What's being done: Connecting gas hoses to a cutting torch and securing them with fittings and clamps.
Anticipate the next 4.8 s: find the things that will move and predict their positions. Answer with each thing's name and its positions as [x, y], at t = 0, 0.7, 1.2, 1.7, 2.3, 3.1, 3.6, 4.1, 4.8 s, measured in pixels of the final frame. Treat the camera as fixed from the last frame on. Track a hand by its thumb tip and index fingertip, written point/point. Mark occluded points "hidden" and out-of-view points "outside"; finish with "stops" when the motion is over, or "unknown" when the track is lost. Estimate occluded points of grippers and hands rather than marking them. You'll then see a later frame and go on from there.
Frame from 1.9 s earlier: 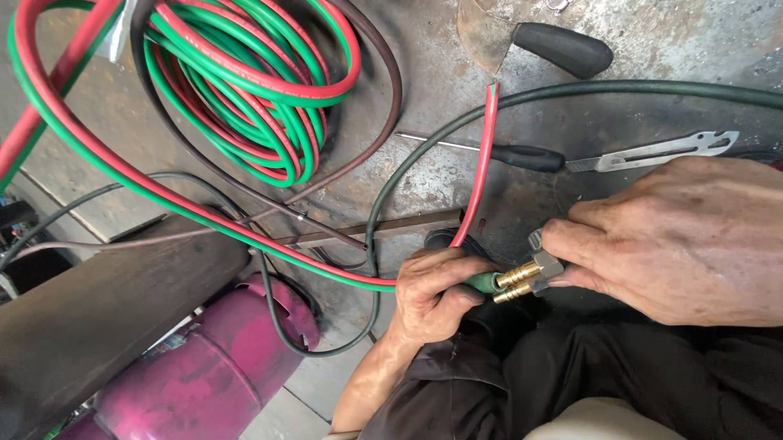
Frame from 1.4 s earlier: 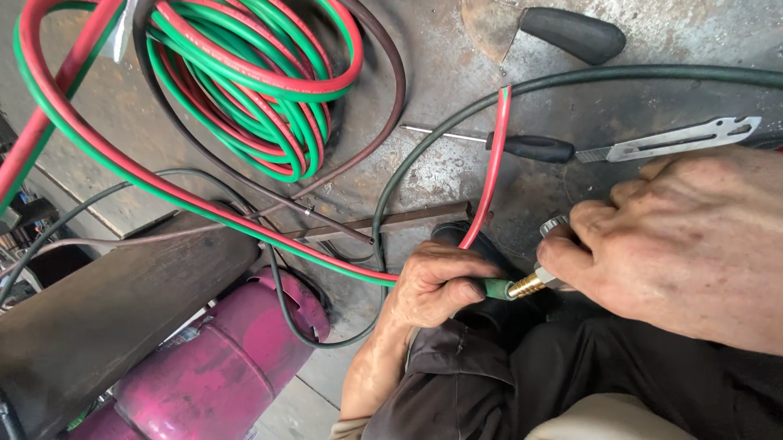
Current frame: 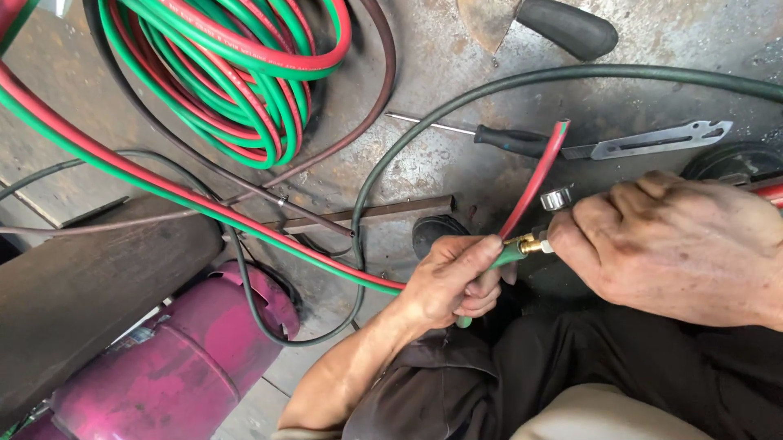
red-handled cutting torch: [551, 241] [617, 258] [605, 239] [758, 132] [594, 271] [613, 265] outside [589, 289] [682, 273]
red and green twin gas hose: [507, 254] [522, 253] [519, 252] [512, 267] [532, 281] [526, 254] [524, 262] [535, 309] [511, 230]
left hand: [491, 245]/[504, 280] [525, 282]/[521, 234] [518, 264]/[501, 252] [486, 250]/[497, 302] [526, 297]/[489, 278] [524, 280]/[494, 253] [498, 260]/[491, 293] [532, 336]/[515, 332] [511, 249]/[500, 208]
right hand: [591, 240]/[592, 222] [601, 277]/[617, 276] [605, 266]/[607, 248] [616, 222]/[578, 201] [586, 276]/[616, 259] [599, 290]/[606, 298] [626, 244]/[607, 220] [611, 305]/[602, 269] [580, 250]/[614, 271]

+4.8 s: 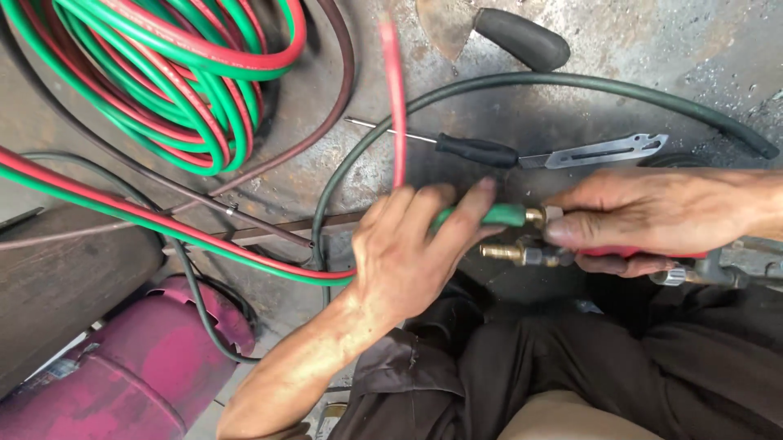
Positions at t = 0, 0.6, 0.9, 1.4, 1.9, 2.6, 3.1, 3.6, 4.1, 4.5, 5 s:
red-handled cutting torch: [648, 254] [747, 150] [731, 118] [563, 257] [574, 236] [403, 231] [69, 291] [44, 342] [93, 402] [54, 338] [171, 230]
red and green twin gas hose: [497, 215] [510, 247] [493, 272] [498, 282] [504, 246] [348, 391] [342, 226] [381, 239] [422, 287] [391, 338] [402, 239]
left hand: [496, 234]/[487, 192] [496, 233]/[486, 269] [475, 247]/[483, 298] [484, 308]/[448, 303] [487, 269]/[458, 251] [383, 169]/[405, 98] outside [19, 323]/outside [134, 428]/[108, 306] [94, 336]/[53, 274] [178, 191]/[193, 196]
right hand: [557, 235]/[586, 255] [580, 227]/[596, 201] [576, 230]/[565, 202] [570, 290]/[576, 254] [572, 258]/[599, 258] [479, 374]/[410, 355] [356, 253]/[351, 226] [401, 241]/[404, 244] [419, 261]/[432, 303] [409, 341]/[422, 375] [401, 263]/[418, 245]

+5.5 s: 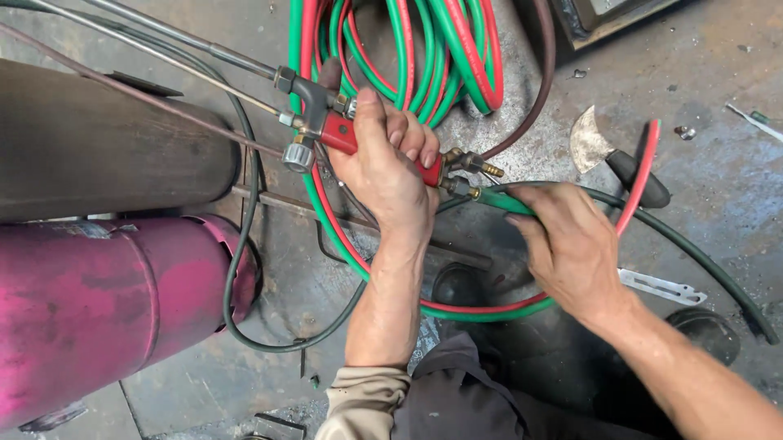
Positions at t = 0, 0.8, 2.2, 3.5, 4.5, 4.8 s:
red-handled cutting torch: [343, 134] [373, 168] [401, 150] [389, 137] [392, 173] [411, 119]
red and green twin gas hose: [507, 204] [530, 289] [542, 269] [544, 241] [547, 276] [549, 266]
left hand: [365, 97]/[364, 106] [416, 157]/[432, 166] [380, 159]/[404, 73] [404, 115]/[446, 150] [392, 183]/[451, 220] [415, 106]/[456, 157]
right hand: [508, 221]/[512, 196] [556, 280]/[540, 321] [559, 278]/[531, 282] [542, 260]/[554, 255] [560, 279]/[538, 280] [565, 233]/[532, 276]

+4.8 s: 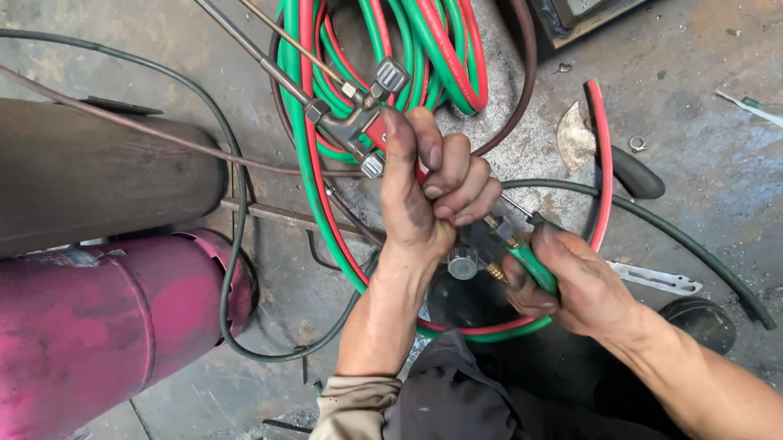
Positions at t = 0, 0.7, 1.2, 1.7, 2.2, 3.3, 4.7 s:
red-handled cutting torch: [379, 132] [338, 96] [325, 95] [337, 95] [413, 113] [455, 144] [420, 153]
red and green twin gas hose: [536, 269] [499, 204] [497, 199] [506, 235] [526, 290] [559, 230] [530, 280]
left hand: [382, 118]/[429, 169] [333, 71]/[390, 94] [324, 73]/[380, 102] [336, 78]/[382, 118] [412, 100]/[444, 158] [490, 131]/[508, 173] [436, 169]/[462, 208]
right hand: [549, 235]/[520, 279] [515, 228]/[497, 220] [529, 221]/[521, 222] [550, 240]/[529, 273] [545, 270]/[509, 300] [557, 240]/[553, 228] [550, 261]/[525, 297]

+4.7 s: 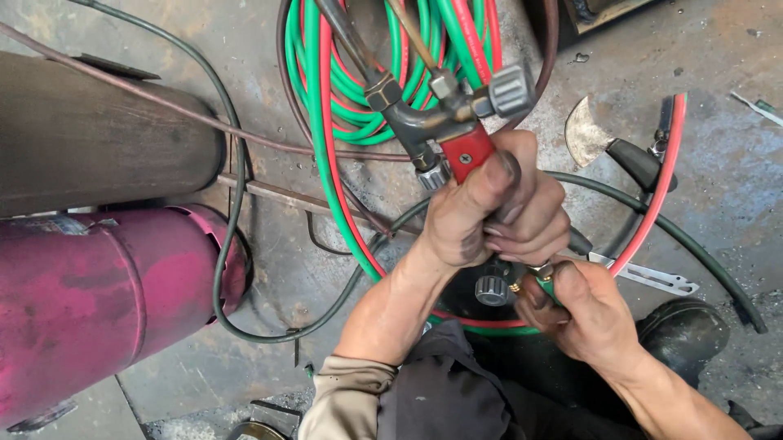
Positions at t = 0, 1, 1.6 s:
red-handled cutting torch: [465, 154] [434, 202] [392, 135]
red and green twin gas hose: [551, 290] [535, 253] [494, 261]
left hand: [485, 172]/[502, 215] [462, 208]/[482, 224] [397, 138]/[429, 181]
right hand: [575, 272]/[543, 306] [549, 258]/[533, 268] [505, 270]/[511, 283]

